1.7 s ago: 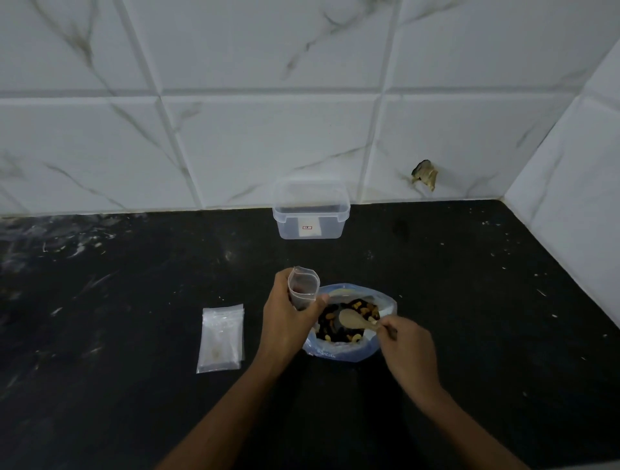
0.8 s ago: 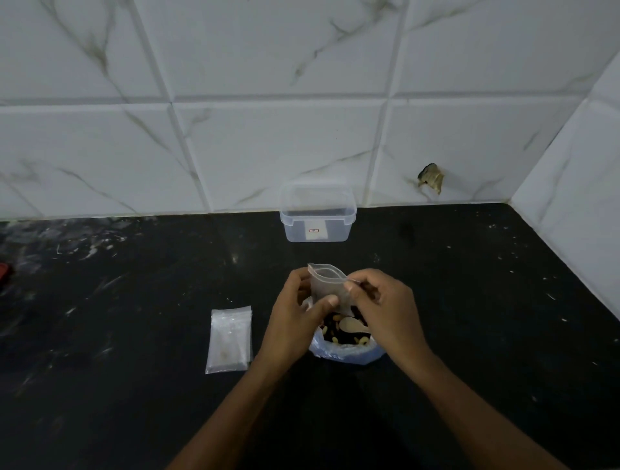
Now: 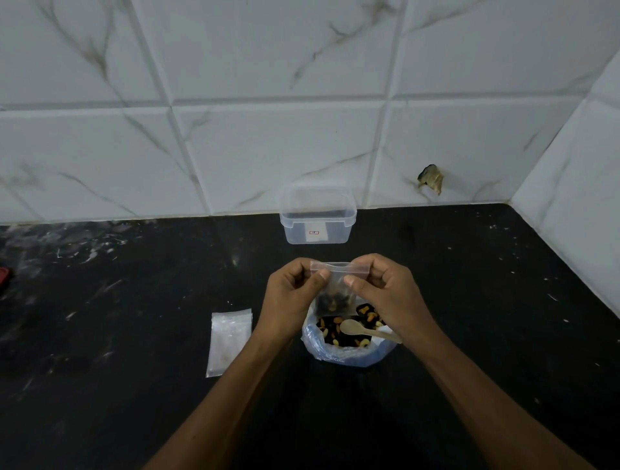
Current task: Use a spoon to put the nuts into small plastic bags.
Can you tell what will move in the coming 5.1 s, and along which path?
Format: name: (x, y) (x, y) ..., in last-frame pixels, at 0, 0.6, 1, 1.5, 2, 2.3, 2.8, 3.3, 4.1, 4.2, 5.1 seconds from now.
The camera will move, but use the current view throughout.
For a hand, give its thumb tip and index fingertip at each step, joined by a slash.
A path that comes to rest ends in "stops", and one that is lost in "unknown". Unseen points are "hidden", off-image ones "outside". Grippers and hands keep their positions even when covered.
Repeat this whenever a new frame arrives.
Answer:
small clear zip bag: (336, 289) (336, 289) (334, 290) (337, 288) (336, 288) (336, 291) (331, 293) (318, 291) (266, 275) (265, 277) (260, 274)
left hand: (324, 273)/(331, 272) (332, 271)/(336, 270) (328, 269)/(332, 270) (319, 271)/(324, 273) (324, 270)/(329, 272) (332, 274)/(335, 273) (321, 275)/(327, 276) (298, 275)/(304, 278) (248, 260)/(252, 262) (248, 262)/(251, 265) (226, 268)/(228, 264)
right hand: (348, 278)/(345, 274) (344, 274)/(340, 274) (349, 274)/(344, 275) (355, 274)/(351, 272) (345, 277)/(343, 264) (339, 276)/(335, 274) (335, 279)/(332, 277) (340, 276)/(337, 279) (280, 257)/(277, 260) (279, 259)/(276, 261) (275, 265)/(277, 261)

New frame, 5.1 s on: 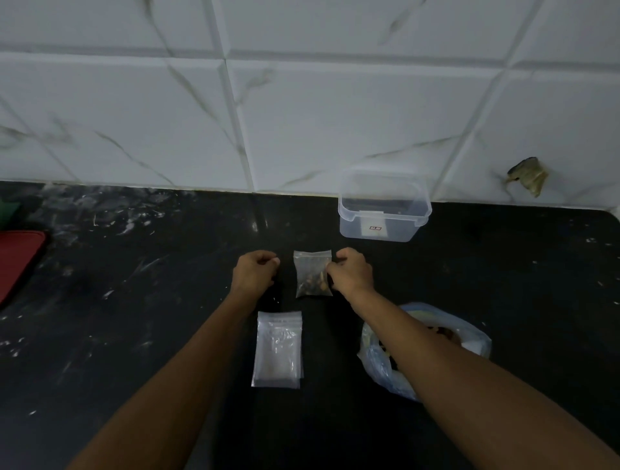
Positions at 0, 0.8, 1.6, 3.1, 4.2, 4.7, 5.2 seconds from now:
small wooden spoon: (448, 368) (448, 368) (448, 368) (443, 365) (444, 361) (486, 310) (462, 331)
small clear zip bag: hidden (279, 348) (325, 312) (377, 336) (389, 365) (409, 323) (417, 318)
left hand: (274, 260)/(275, 255) (252, 354)/(264, 350) (317, 299)/(324, 316) (405, 362)/(391, 300) (410, 391)/(407, 328) (435, 348)/(409, 283) (454, 343)/(418, 283)
right hand: (330, 263)/(332, 258) (289, 358)/(297, 356) (337, 341)/(339, 334) (461, 370)/(463, 365) (466, 362)/(456, 361) (531, 319)/(514, 314) (484, 357)/(469, 334)

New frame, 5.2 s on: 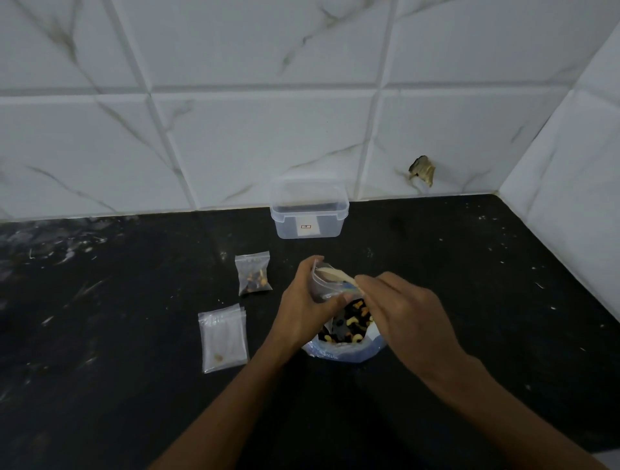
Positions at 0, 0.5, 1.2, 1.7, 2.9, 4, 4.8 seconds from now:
small wooden spoon: (347, 279) (362, 312) (346, 322) (370, 280) (358, 318) (367, 264) (372, 270)
small clear zip bag: (326, 284) (301, 300) (305, 301) (311, 289) (296, 295) (311, 284) (310, 283)
left hand: (354, 297)/(327, 256) (327, 315)/(308, 273) (325, 317)/(314, 275) (336, 305)/(317, 261) (323, 307)/(303, 277) (331, 300)/(314, 262) (334, 294)/(314, 261)
right hand: (365, 296)/(359, 285) (374, 313)/(369, 317) (360, 320)/(352, 319) (401, 286)/(387, 284) (368, 323)/(362, 325) (401, 270)/(389, 267) (396, 283)/(389, 273)

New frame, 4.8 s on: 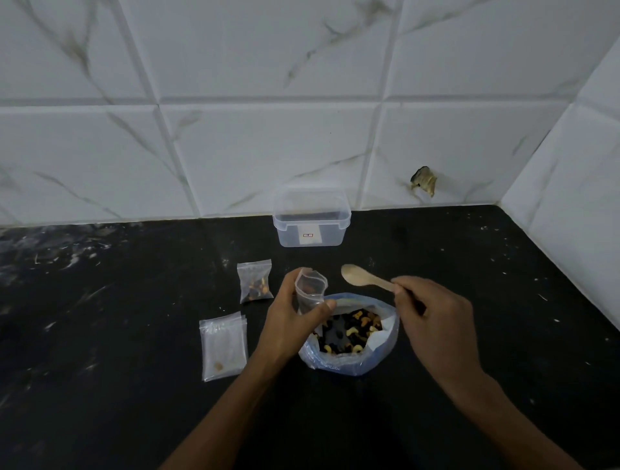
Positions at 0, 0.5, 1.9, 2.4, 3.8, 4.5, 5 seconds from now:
small wooden spoon: (373, 280) (350, 323) (339, 295) (370, 307) (360, 289) (379, 287) (354, 335)
small clear zip bag: (311, 292) (303, 305) (321, 300) (308, 303) (321, 298) (307, 293) (311, 301)
left hand: (335, 303)/(316, 270) (328, 319)/(313, 288) (342, 312)/(324, 278) (331, 314)/(312, 283) (342, 310)/(325, 275) (331, 306)/(308, 270) (335, 315)/(311, 276)
right hand: (397, 293)/(390, 283) (362, 323)/(356, 333) (363, 308)/(357, 302) (395, 301)/(386, 303) (390, 281)/(379, 285) (406, 293)/(394, 286) (363, 327)/(364, 314)

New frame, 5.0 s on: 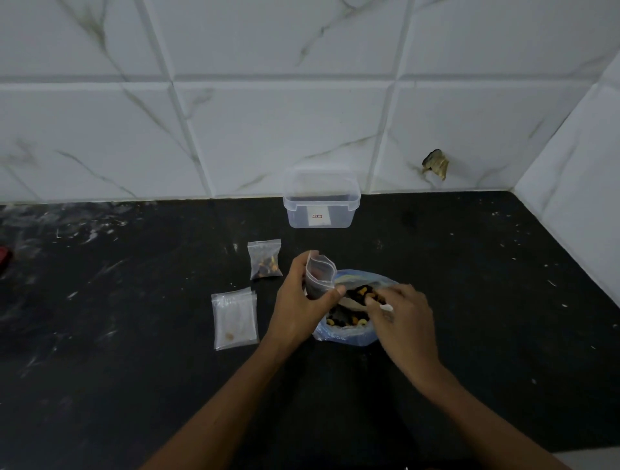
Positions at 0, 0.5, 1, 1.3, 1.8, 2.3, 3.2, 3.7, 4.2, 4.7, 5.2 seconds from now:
small clear zip bag: (320, 275) (338, 274) (338, 277) (338, 277) (335, 280) (328, 285) (271, 245) (261, 256) stops
left hand: (342, 289)/(320, 251) (328, 274)/(334, 258) (330, 263)/(336, 262) (333, 263)/(339, 262) (320, 263)/(326, 264) (310, 268)/(318, 270) (256, 248)/(265, 243) (257, 264)/(260, 261) (257, 265)/(262, 259) (225, 275)/(222, 258) (220, 322)/(217, 308)
right hand: (369, 302)/(370, 290) (352, 269)/(343, 266) (347, 267)/(344, 267) (343, 267)/(339, 264) (354, 270)/(352, 270) (352, 275)/(347, 275) (281, 254)/(280, 252) (267, 264)/(269, 260) (270, 262)/(275, 257) (268, 268)/(274, 260) (244, 332)/(252, 328)

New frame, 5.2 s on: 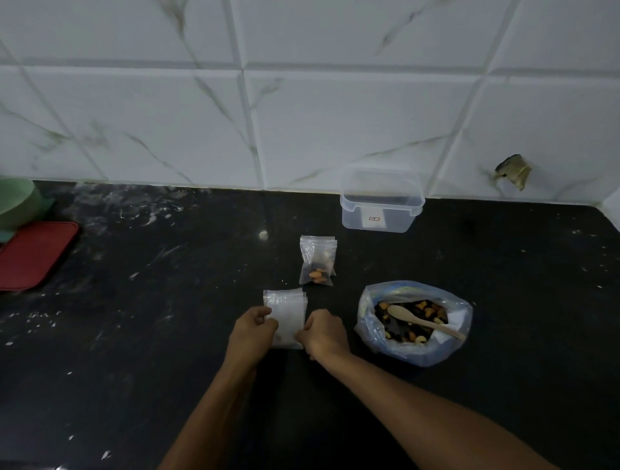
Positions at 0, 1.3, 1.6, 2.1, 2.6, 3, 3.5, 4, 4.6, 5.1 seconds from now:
small clear zip bag: (286, 318) (336, 289) (346, 303) (368, 290) (373, 298) (387, 291) (394, 278) (398, 283) (385, 279) (389, 311)
left hand: (273, 321)/(270, 306) (327, 272)/(333, 281) (347, 276)/(345, 292) (374, 294)/(374, 308) (356, 286)/(355, 299) (398, 314)/(386, 263) (419, 297)/(408, 260) (426, 305)/(403, 262) (405, 296)/(393, 268) (413, 330)/(400, 293)
right hand: (295, 333)/(303, 330) (349, 332)/(350, 327) (362, 284)/(363, 284) (364, 274)/(362, 285) (384, 286)/(388, 293) (398, 276)/(400, 283) (408, 262)/(405, 266) (408, 272)/(406, 272) (426, 279)/(428, 287) (435, 305)/(435, 307)

